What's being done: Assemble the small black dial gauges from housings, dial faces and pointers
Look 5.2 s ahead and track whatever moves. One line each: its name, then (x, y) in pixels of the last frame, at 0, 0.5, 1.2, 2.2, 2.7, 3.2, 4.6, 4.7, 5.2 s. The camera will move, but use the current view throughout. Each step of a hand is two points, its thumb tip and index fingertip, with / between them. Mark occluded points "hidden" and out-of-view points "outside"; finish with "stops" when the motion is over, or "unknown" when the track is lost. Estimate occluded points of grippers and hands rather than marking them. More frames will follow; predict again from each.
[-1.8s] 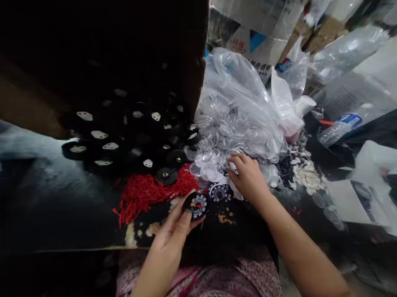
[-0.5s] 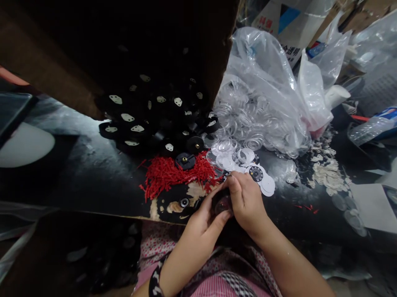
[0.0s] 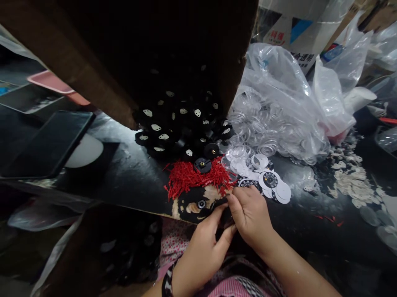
black round gauge housing: hidden hidden (162, 176) (212, 201) (223, 203) (225, 221) (217, 197) (218, 196) (218, 201)
black printed dial face: (247, 184) (247, 184) (247, 184) (239, 196) (226, 202) hidden (219, 196) stops
left hand: (235, 222)/(236, 201) (144, 209)/(136, 187) (164, 186)/(149, 164) (203, 195)/(211, 188) (221, 207)/(223, 191) (222, 228)/(229, 206) (220, 201)/(219, 186) (222, 202)/(221, 188) (220, 206)/(222, 192)
right hand: (229, 195)/(232, 211) (214, 206)/(214, 212) (216, 208)/(212, 204) (244, 194)/(240, 181) (231, 197)/(232, 197) (232, 223)/(235, 212) (227, 201)/(225, 204) (228, 202)/(228, 206) (228, 207)/(231, 216)

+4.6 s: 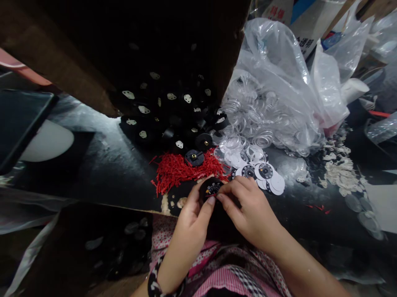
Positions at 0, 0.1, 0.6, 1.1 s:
left hand: (214, 194)/(213, 178) (216, 195)/(215, 180) (214, 199)/(216, 185) (205, 196)/(208, 185)
right hand: (221, 194)/(220, 197) (222, 194)/(222, 199) (222, 200)/(226, 209) (219, 193)/(217, 196)

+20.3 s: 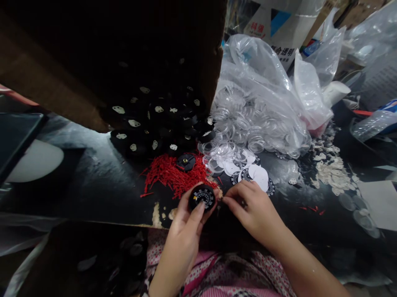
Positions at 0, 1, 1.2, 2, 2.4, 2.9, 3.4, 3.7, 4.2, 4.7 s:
black round gauge housing: (202, 199) (215, 205) (216, 200) (207, 195) (210, 195) (210, 194) (208, 189) (215, 199) (199, 215) hidden
black printed dial face: (203, 198) (216, 199) (218, 199) (208, 195) (211, 195) (211, 194) (209, 189) (216, 199) hidden hidden
small red pointer: hidden hidden (218, 203) (207, 195) (211, 194) (210, 194) (208, 189) hidden hidden hidden
clear round plastic cover: hidden hidden hidden hidden hidden hidden (210, 187) (216, 198) (200, 213) hidden
left hand: (203, 200)/(200, 186) (217, 211)/(218, 197) (217, 207)/(215, 188) (199, 195)/(204, 185) (200, 195)/(204, 185) (200, 194)/(205, 186) (195, 190)/(204, 183) (216, 201)/(215, 183) (204, 219)/(207, 201) (126, 238)/(128, 213)
right hand: (225, 198)/(226, 202) (225, 210)/(232, 221) (226, 204)/(223, 203) (229, 156)/(224, 152) (231, 161)/(236, 158) (247, 152)/(246, 144) (222, 181)/(211, 171) (219, 184)/(214, 187) (200, 182)/(207, 199) (185, 167)/(179, 150)

